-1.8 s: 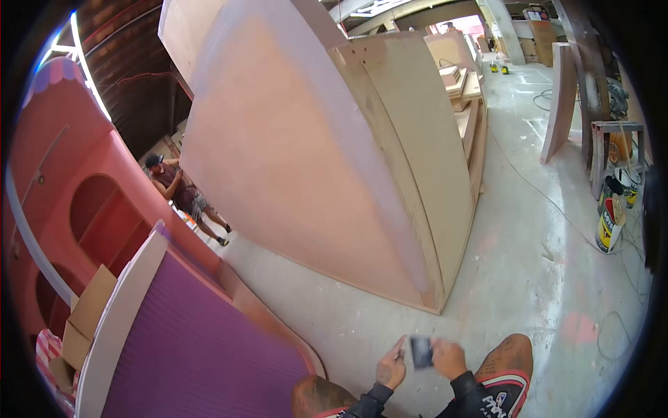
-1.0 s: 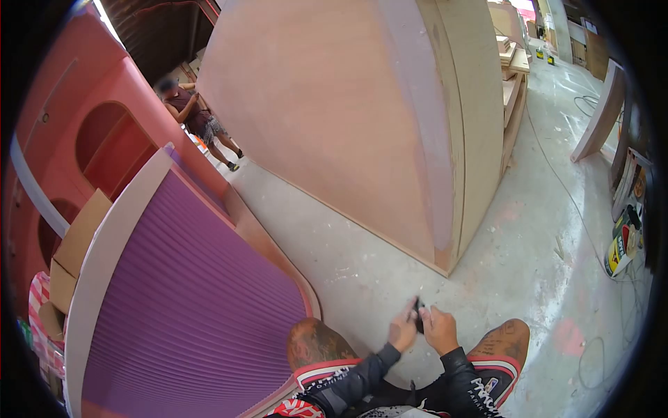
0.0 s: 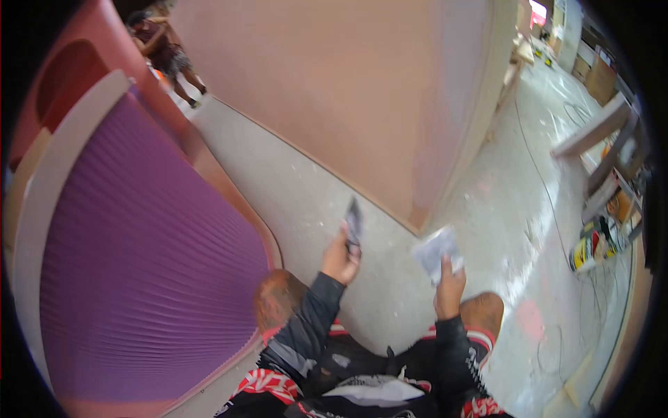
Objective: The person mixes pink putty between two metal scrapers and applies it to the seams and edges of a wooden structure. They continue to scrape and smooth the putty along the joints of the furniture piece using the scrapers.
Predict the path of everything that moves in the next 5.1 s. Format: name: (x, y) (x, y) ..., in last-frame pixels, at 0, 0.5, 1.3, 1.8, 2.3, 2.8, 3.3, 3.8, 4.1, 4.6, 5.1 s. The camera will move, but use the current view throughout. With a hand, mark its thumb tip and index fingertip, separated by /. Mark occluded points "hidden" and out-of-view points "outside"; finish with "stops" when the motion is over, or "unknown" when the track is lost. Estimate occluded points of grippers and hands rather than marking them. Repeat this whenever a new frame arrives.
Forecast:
metal scraper: (354, 223) (388, 273) (412, 252) (384, 229) (389, 262) (368, 249) (336, 260) (556, 135) hidden (599, 130) hidden
metal scraper: (438, 254) (429, 234) (444, 254) (414, 269) (411, 243) (417, 264) (428, 303) (623, 207) hidden hidden hidden
left hand: (341, 226)/(348, 232) (386, 266)/(387, 284) (398, 276)/(415, 258) (382, 231)/(384, 227) (387, 254)/(396, 258) (365, 237)/(360, 245) (335, 272)/(320, 266) (585, 160)/(544, 102) unknown
right hand: (448, 256)/(444, 252) (421, 247)/(421, 238) (424, 261)/(421, 262) (418, 269)/(407, 279) (413, 261)/(414, 255) (397, 298)/(395, 285) (448, 291)/(444, 303) (633, 224)/(635, 269) unknown

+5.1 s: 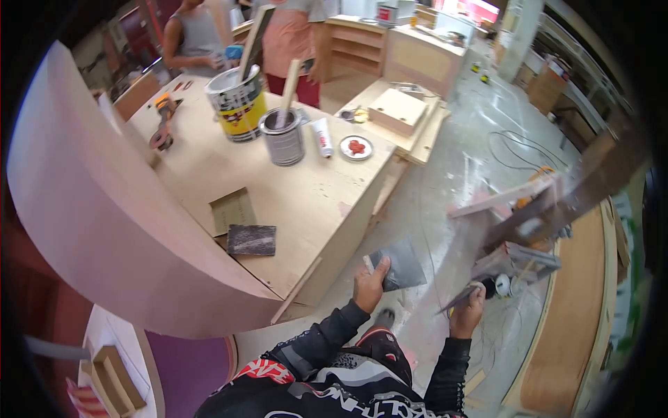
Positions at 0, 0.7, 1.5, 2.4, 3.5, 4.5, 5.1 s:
metal scraper: (397, 266) (304, 173) (287, 149) (277, 121) (259, 113) (343, 129) (319, 135)
metal scraper: (457, 300) (327, 105) (320, 82) (358, 104) (345, 97) (384, 88) (379, 125)
light wooden stir stick: (288, 92) (287, 95) (280, 81) (318, 81) (291, 94) stops
left hand: (384, 261)/(388, 269) (285, 187)/(286, 180) (272, 159)/(279, 154) (256, 127)/(264, 123) (263, 126)/(256, 114) (326, 128)/(328, 127) (301, 137)/(304, 132)
right hand: (476, 289)/(472, 287) (294, 76)/(290, 83) (277, 62)/(282, 69) (332, 74)/(325, 67) (349, 86)/(339, 93) (392, 96)/(385, 79) (396, 127)/(378, 124)

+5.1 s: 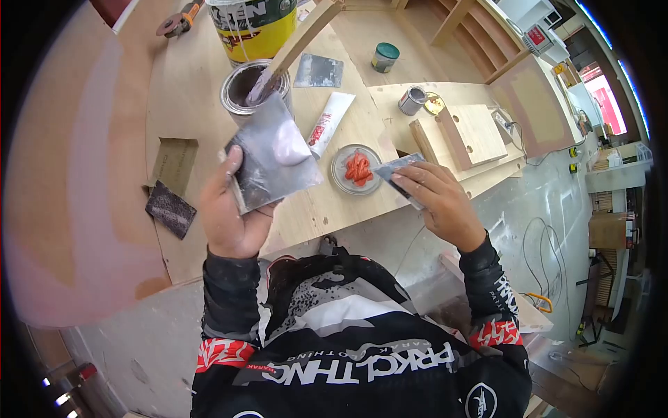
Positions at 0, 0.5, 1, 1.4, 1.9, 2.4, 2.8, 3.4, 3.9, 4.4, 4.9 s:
metal scraper: (271, 155) (293, 190) (320, 225) (292, 289) (255, 359) (241, 411) outside outside (156, 401) (169, 406) outside
metal scraper: (402, 178) (390, 187) (376, 236) (325, 320) (309, 401) outside outside outside outside outside outside
left hand: (229, 152)/(254, 134) (260, 185)/(278, 173) (301, 211)/(319, 200) (277, 275)/(301, 270) (220, 351)/(240, 334) (238, 413)/(249, 402) outside outside (147, 396)/(159, 399) (160, 403)/(170, 400) outside
right hand: (425, 197)/(401, 177) (416, 200)/(388, 184) (400, 263)/(371, 248) (334, 348)/(316, 336) outside/(330, 405) outside outside outside outside outside outside

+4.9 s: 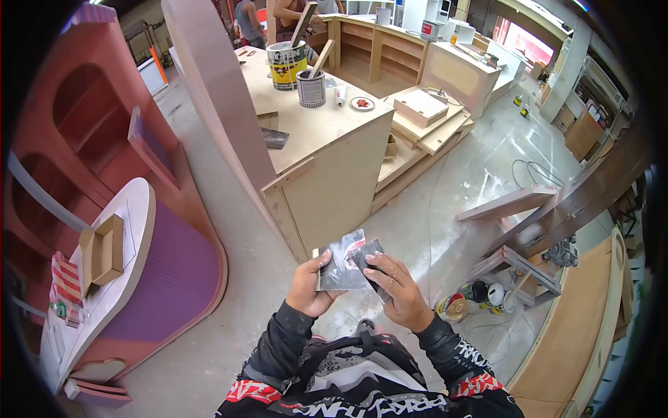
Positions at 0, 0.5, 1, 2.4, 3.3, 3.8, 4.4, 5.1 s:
metal scraper: (339, 262) (400, 270) (348, 284) (351, 269) (345, 294) (351, 288) (343, 270) (357, 302)
metal scraper: (373, 265) (409, 294) (383, 283) (401, 278) (379, 288) (389, 278) (402, 278) (397, 294)
left hand: (326, 253)/(342, 249) (394, 303)/(400, 283) (331, 277)/(346, 268) (341, 290)/(339, 273) (331, 290)/(346, 279) (337, 279)/(345, 273) (325, 270)/(334, 262) (348, 286)/(363, 286)
right hand: (386, 290)/(367, 271) (416, 275)/(403, 270) (402, 298)/(391, 293) (415, 284)/(403, 273) (397, 306)/(380, 304) (409, 297)/(387, 293) (414, 290)/(401, 275) (421, 302)/(415, 296)

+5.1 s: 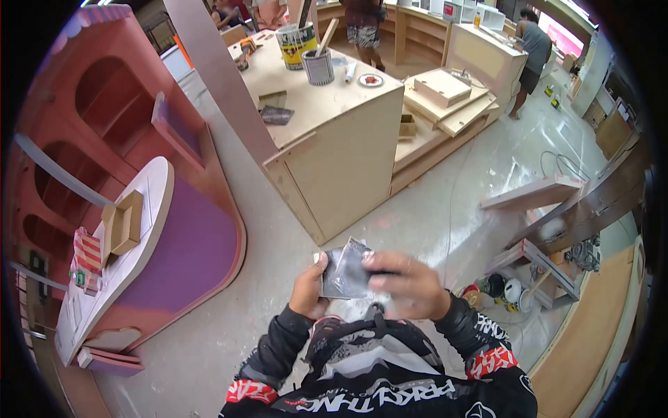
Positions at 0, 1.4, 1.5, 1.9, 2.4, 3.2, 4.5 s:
metal scraper: (334, 275) (289, 252) (291, 256) (336, 278) (304, 275) (220, 270) (147, 224)
metal scraper: (356, 266) (367, 266) (363, 266) (392, 263) (340, 271) (213, 258) (146, 212)
left hand: (324, 257)/(342, 259) (273, 259)/(282, 246) (286, 273)/(285, 251) (327, 301)/(330, 284) (290, 270)/(302, 265) (206, 265)/(217, 261) (140, 227)/(147, 221)
right hand: (387, 280)/(372, 270) (383, 274)/(368, 261) (384, 262)/(368, 253) (397, 269)/(386, 252) (355, 291)/(334, 282) (230, 277)/(209, 272) (159, 217)/(142, 220)

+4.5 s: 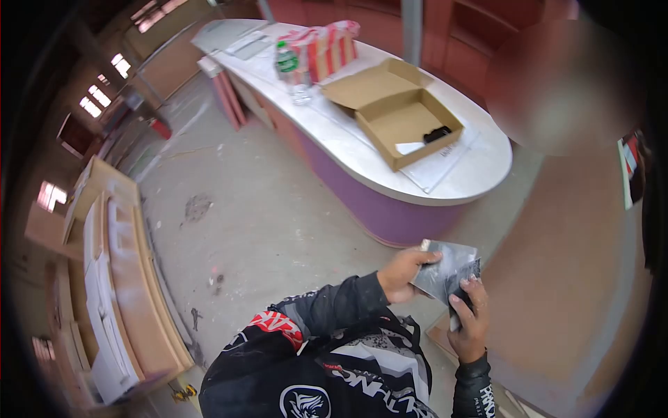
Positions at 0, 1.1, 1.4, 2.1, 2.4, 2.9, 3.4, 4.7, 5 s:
metal scraper: (443, 270) (479, 267) (493, 282) (450, 280) (462, 276) (461, 273) (480, 301) (482, 296) (493, 282)
metal scraper: (466, 288) (481, 304) (455, 323) (447, 312) (467, 324) (483, 297) (445, 320) (487, 346) (455, 347)
left hand: (436, 257)/(448, 257) (487, 246)/(488, 262) (472, 265)/(495, 268) (463, 265)/(465, 281) (474, 262)/(475, 273) (474, 261)/(476, 276) (457, 279)/(482, 284) (491, 270)/(497, 280) (499, 261)/(504, 271)
right hand: (459, 316)/(452, 299) (459, 320)/(480, 295) (459, 342)/(472, 328) (414, 328)/(433, 306) (430, 341)/(459, 320) (442, 318)/(468, 289) (456, 338)/(465, 329) (478, 372)/(485, 361) (461, 359)/(467, 350)

